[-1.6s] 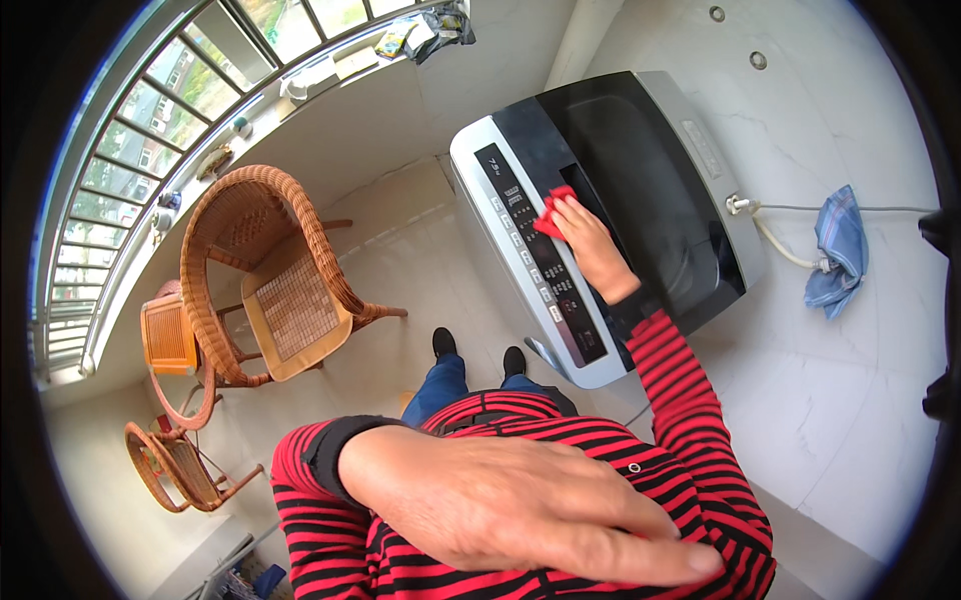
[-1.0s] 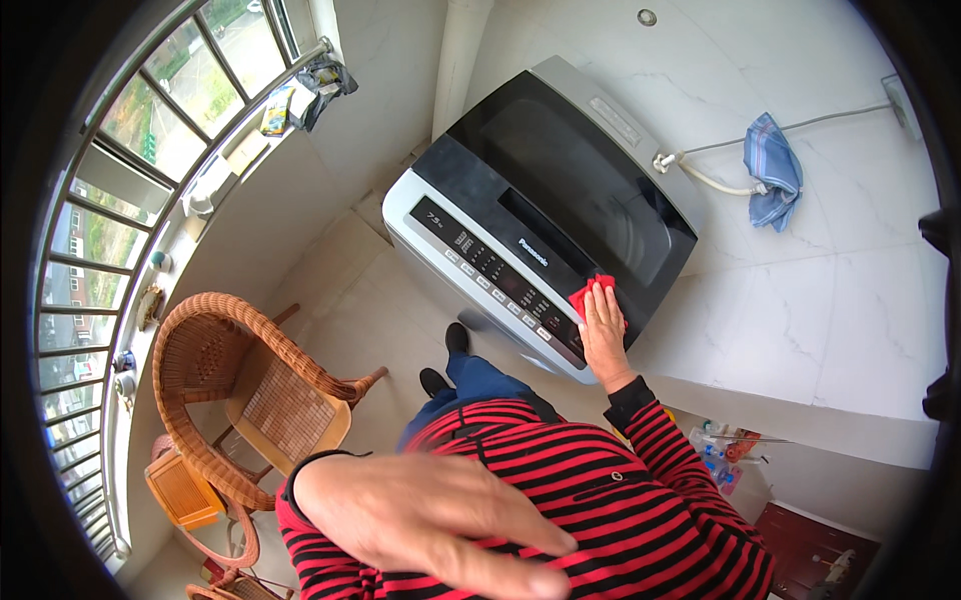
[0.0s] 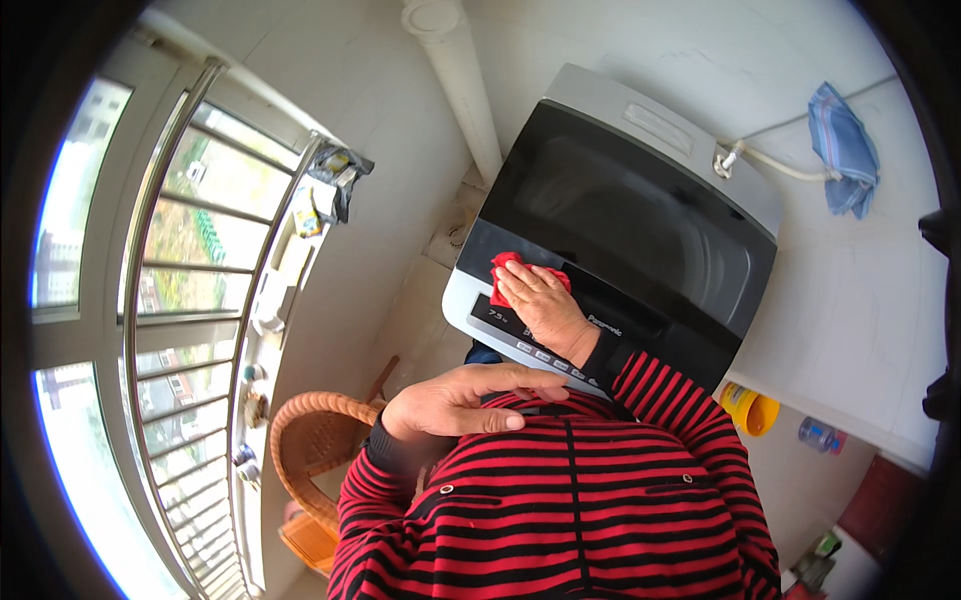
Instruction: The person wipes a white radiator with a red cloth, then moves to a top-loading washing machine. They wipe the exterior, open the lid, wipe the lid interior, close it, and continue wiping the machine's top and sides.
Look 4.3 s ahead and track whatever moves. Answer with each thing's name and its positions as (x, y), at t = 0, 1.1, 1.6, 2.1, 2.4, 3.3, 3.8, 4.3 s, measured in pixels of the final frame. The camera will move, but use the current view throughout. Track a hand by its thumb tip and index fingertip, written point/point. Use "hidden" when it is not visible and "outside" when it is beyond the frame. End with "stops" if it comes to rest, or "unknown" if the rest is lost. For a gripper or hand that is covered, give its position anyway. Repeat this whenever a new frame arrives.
red cloth: (514, 276) (572, 287) (563, 277) (652, 347) (660, 357) (636, 373) (630, 371) (627, 371)
black glass washing machine lid: (623, 232) (623, 232) (623, 232) (623, 232) (623, 232) (639, 245) (652, 255) (715, 214)
left hand: (523, 424)/(560, 381) (467, 259)/(460, 252) (464, 256)/(458, 253) (460, 254)/(455, 249) (460, 261)/(457, 246) (543, 324)/(576, 284) (549, 312)/(572, 279) (611, 177)/(645, 158)
right hand: (517, 305)/(499, 274) (556, 311)/(562, 280) (528, 298)/(538, 267) (626, 364)/(642, 341) (639, 372)/(656, 351) (620, 394)/(631, 375) (614, 395)/(623, 375) (615, 395)/(622, 373)

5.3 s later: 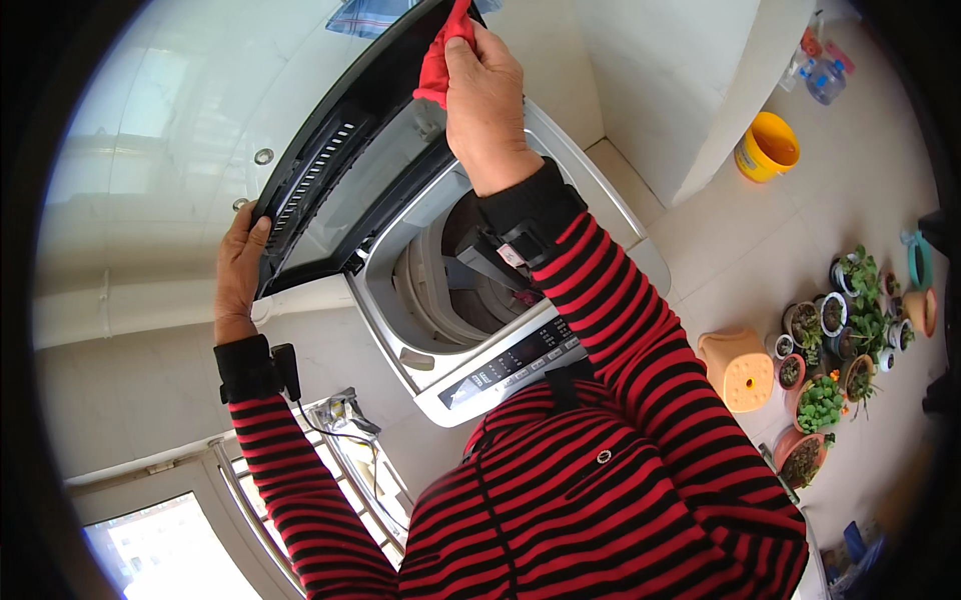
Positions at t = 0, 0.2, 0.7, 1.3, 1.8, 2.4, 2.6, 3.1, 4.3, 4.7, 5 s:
red cloth: (441, 57) (419, 44) (426, 77) (411, 78) (395, 74) (454, 36) outside (347, 151) (422, 85) (306, 217) (250, 295)
black glass washing machine lid: (368, 157) (367, 157) (373, 158) (373, 166) (372, 175) (384, 171) (395, 159) (381, 184) (379, 193) (375, 200) (390, 173)
left hand: (261, 213)/(270, 204) (265, 221)/(269, 210) (264, 222)/(269, 208) (279, 229)/(279, 214) (294, 239)/(289, 223) (300, 242)/(295, 227) (303, 243)/(296, 226) (309, 252)/(303, 237) (298, 316)/(255, 307) (291, 290)/(280, 293) (293, 287)/(292, 284)
right hand: (450, 40)/(438, 25) (418, 43)/(421, 18) (442, 77)/(428, 56) (454, 94)/(427, 65) (398, 122)/(381, 101) (482, 48)/(454, 42) outside (369, 184)/(353, 172) (452, 103)/(407, 90) (329, 235)/(302, 227) (257, 336)/(256, 328)

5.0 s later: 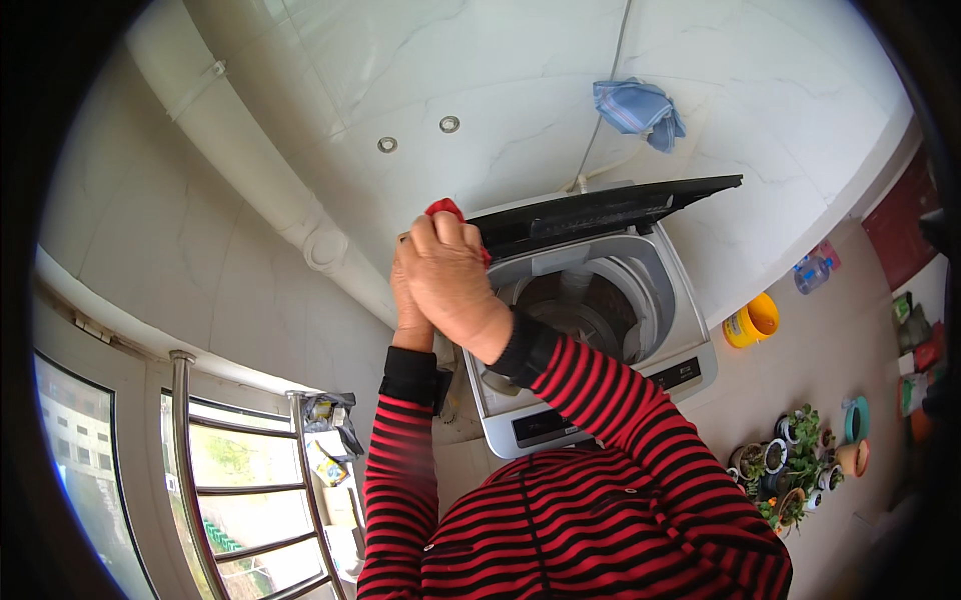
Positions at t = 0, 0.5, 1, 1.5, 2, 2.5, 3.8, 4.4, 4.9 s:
red cloth: (447, 216) (559, 201) (475, 219) (513, 218) (433, 226) (590, 210) (693, 180) (661, 235) (619, 181)
black glass washing machine lid: (571, 216) (539, 225) (553, 226) (537, 234) (569, 222) (550, 232) (593, 219) (569, 195) (559, 191)
left hand: (429, 248)/(429, 246) (435, 248)/(428, 239) (441, 249)/(435, 242) (442, 251)/(435, 244) (448, 251)/(445, 241) (439, 252)/(431, 243) (540, 221)/(543, 198) (492, 144)/(489, 130) (498, 135)/(492, 123)
right hand: (414, 260)/(417, 252) (562, 234)/(553, 211) (465, 260)/(459, 243) (523, 229)/(516, 216) (395, 272)/(399, 268) (602, 218)/(597, 212) (697, 188)/(693, 174) (669, 222)/(663, 218) (632, 171)/(637, 167)

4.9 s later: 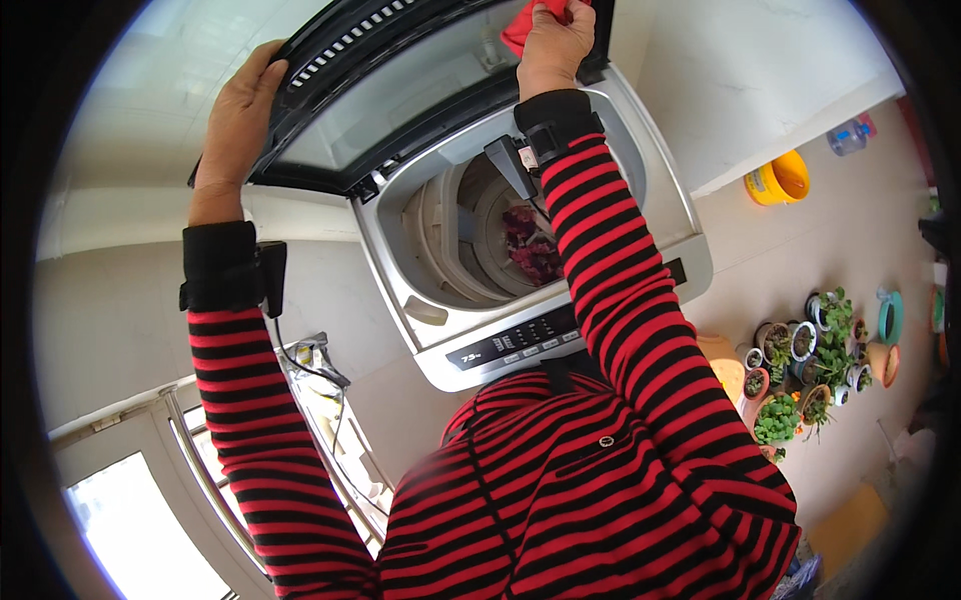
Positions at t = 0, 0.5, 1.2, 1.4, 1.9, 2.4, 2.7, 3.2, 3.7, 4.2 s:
red cloth: (529, 22) (333, 106) (574, 24) (552, 19) (320, 184) (552, 15) (476, 19) (284, 164) (349, 178) (468, 104)
black glass washing machine lid: (413, 72) (408, 68) (406, 65) (404, 66) (423, 57) (407, 62) (402, 68) (399, 58) (406, 53) (416, 50)
left hand: (280, 62)/(284, 44) (291, 56)/(294, 37) (283, 37)/(288, 29) (282, 36)/(287, 28) (279, 42)/(282, 31) (287, 40)/(291, 33) (289, 38)/(291, 31) (289, 35)/(290, 31) (290, 40)/(291, 35) (291, 49)/(291, 40)
right hand: (546, 5)/outside (336, 128)/(334, 109) (561, 24)/(580, 15) (538, 31)/(546, 18) (336, 174)/(333, 172) (547, 13)/(560, 7) (460, 34)/(477, 17) (303, 171)/(288, 157) (364, 187)/(365, 183) (480, 112)/(480, 108)

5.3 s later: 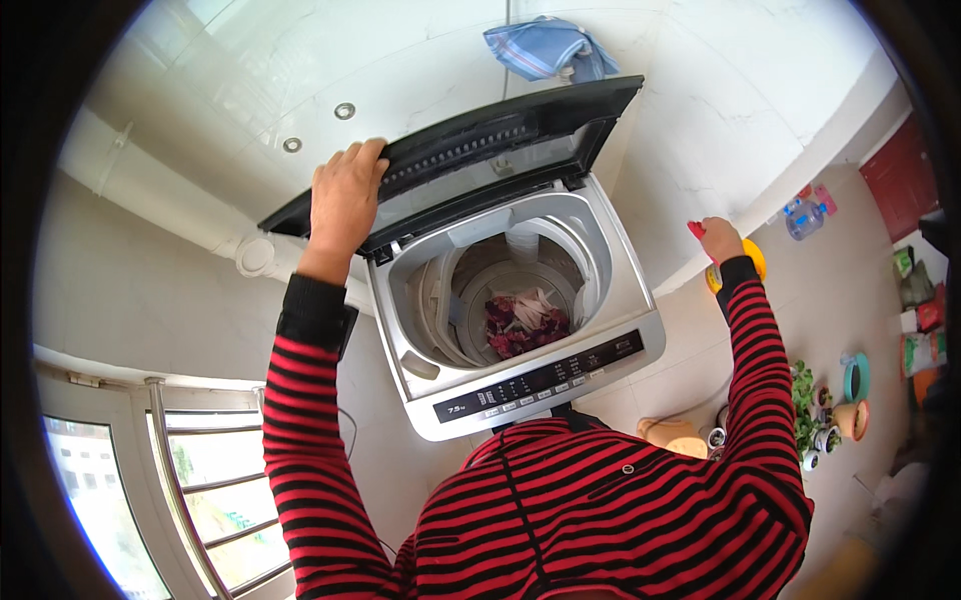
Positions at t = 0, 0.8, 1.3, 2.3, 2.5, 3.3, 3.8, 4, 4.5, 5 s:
red cloth: (697, 229) (691, 248) (664, 286) (660, 288) (653, 288) (625, 283) (611, 319) (590, 335) (601, 364) (641, 397)
black glass washing machine lid: (468, 162) (507, 267) (501, 275) stops
left hand: (383, 160)/(381, 147) (455, 359)/(466, 320) (481, 371)/(499, 345) (485, 378)/(497, 346) (485, 379)/(496, 346) (487, 379)/(500, 349) (506, 360)/(514, 342) (550, 343)/(555, 312) (596, 347)/(596, 330) (654, 354)/(650, 358)
right hand: (706, 230)/(706, 228) (699, 240)/(687, 223) (668, 279)/(659, 265) (663, 281)/(653, 267) (657, 286)/(650, 272) (634, 301)/(631, 274) (620, 314)/(611, 302) (597, 329)/(585, 316) (605, 356)/(597, 340) (652, 391)/(644, 377)

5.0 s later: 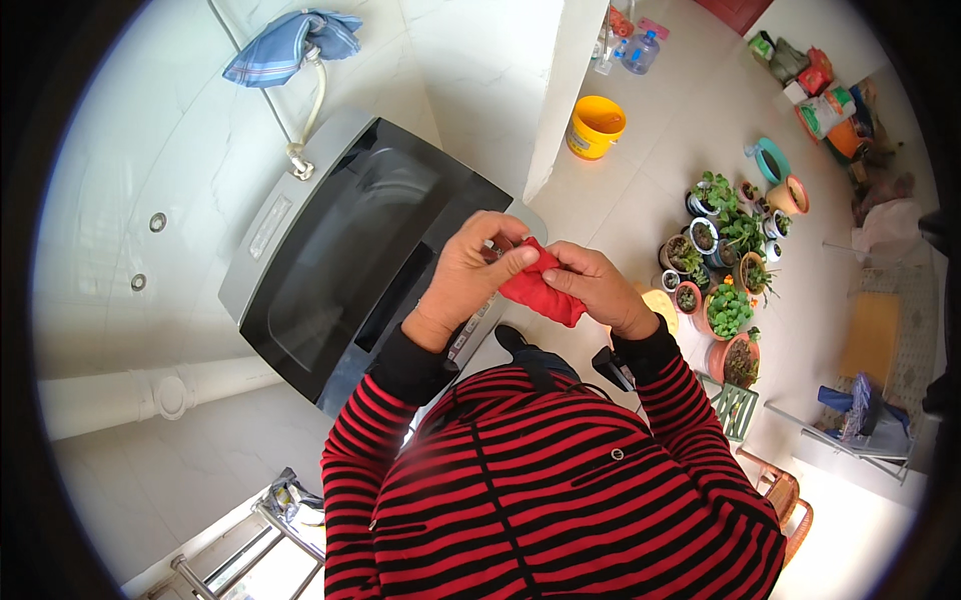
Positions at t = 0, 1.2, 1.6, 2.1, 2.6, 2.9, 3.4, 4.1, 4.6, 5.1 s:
red cloth: (538, 286) (464, 180) (420, 250) (482, 178) (378, 343) (338, 407) (341, 358) (386, 346) (416, 316) (422, 274)
left hand: (517, 238)/(519, 245) (334, 399)/(313, 397) (344, 413)/(336, 418) (343, 415)/(338, 420) (349, 407)/(343, 412) (347, 406)/(343, 408) (352, 404)/(351, 410) (353, 404)/(353, 412) (348, 411)/(349, 418) (342, 421)/(347, 427)
right hand: (545, 274)/(530, 267) (480, 193)/(472, 176) (440, 265)/(431, 256) (492, 203)/(483, 190) (405, 350)/(385, 343) (366, 407)/(351, 404) (362, 373)/(358, 370) (409, 363)/(386, 356) (440, 320)/(424, 313) (449, 288)/(433, 280)

